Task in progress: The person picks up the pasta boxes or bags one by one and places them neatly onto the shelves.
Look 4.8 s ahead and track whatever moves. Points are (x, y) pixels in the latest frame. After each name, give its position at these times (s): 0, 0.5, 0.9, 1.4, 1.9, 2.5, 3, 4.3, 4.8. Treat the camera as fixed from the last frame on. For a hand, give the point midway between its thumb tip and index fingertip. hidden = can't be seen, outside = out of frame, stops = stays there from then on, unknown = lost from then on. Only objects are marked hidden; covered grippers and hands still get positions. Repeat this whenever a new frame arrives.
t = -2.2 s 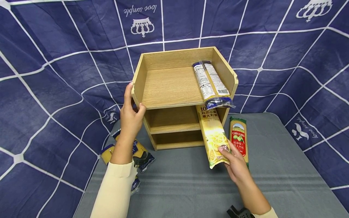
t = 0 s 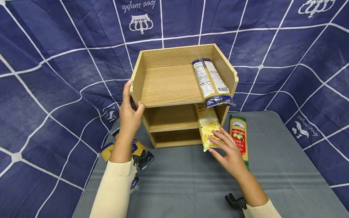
right hand: (209, 147) (207, 141) (207, 136) (207, 133) (206, 129) (214, 132) (226, 138) (241, 152) (240, 157)

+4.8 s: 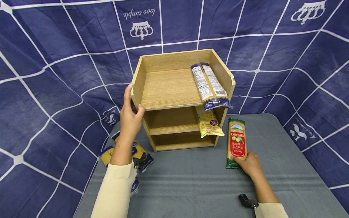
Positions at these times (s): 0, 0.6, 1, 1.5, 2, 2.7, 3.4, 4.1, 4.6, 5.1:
green and red Olivoila spaghetti bag: (237, 142) (238, 143) (240, 145) (239, 147) (240, 147) (241, 147) (242, 146) stops
right hand: (239, 159) (239, 161) (244, 159) (241, 161) (241, 159) (243, 159) (244, 162) (244, 163) stops

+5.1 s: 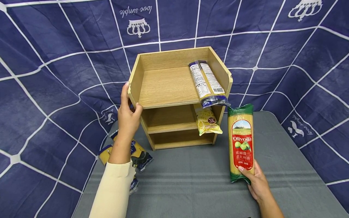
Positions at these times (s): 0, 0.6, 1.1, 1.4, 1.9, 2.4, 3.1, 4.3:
green and red Olivoila spaghetti bag: (241, 143) (232, 145) (226, 146) (225, 147) (215, 147) (204, 148) (192, 145) (189, 139)
right hand: (242, 162) (237, 164) (232, 164) (232, 165) (225, 166) (214, 165) (202, 163) (192, 154)

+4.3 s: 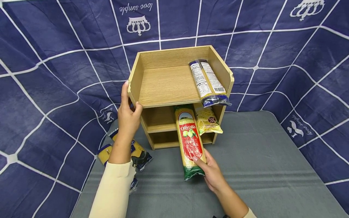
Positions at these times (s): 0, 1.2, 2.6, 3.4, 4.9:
green and red Olivoila spaghetti bag: (189, 139) (187, 127) (187, 123) (186, 119) (186, 119)
left hand: (129, 92) (129, 92) (129, 92) (129, 92) (124, 102)
right hand: (192, 153) (193, 143) (191, 145) (189, 135) (200, 143)

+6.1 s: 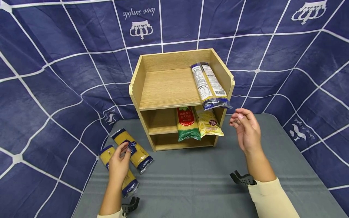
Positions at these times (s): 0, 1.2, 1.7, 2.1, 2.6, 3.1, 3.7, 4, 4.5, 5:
blue and yellow La Sicilia spaghetti bag: (119, 171) (119, 171) (119, 171) (118, 171) (118, 170) (117, 172) (118, 173) (118, 172) (115, 170) (112, 164)
left hand: (124, 148) (112, 172) (110, 177) (112, 176) (119, 181) (116, 179) (115, 179) (116, 180) (113, 178) (110, 173)
right hand: (239, 113) (231, 79) (228, 72) stops

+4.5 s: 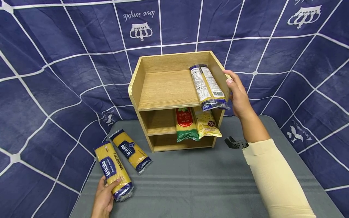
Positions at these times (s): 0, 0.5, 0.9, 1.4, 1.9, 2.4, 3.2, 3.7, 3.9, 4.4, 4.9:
blue and yellow La Sicilia spaghetti bag: (113, 171) (110, 164) (110, 158) (109, 151) (110, 143) (114, 133) (130, 126) (141, 126) (146, 125) (155, 127) (160, 124)
left hand: (111, 178) (109, 173) (109, 169) (109, 163) (111, 157) (115, 148) (130, 143) (139, 142) (143, 140) (150, 136) (154, 131)

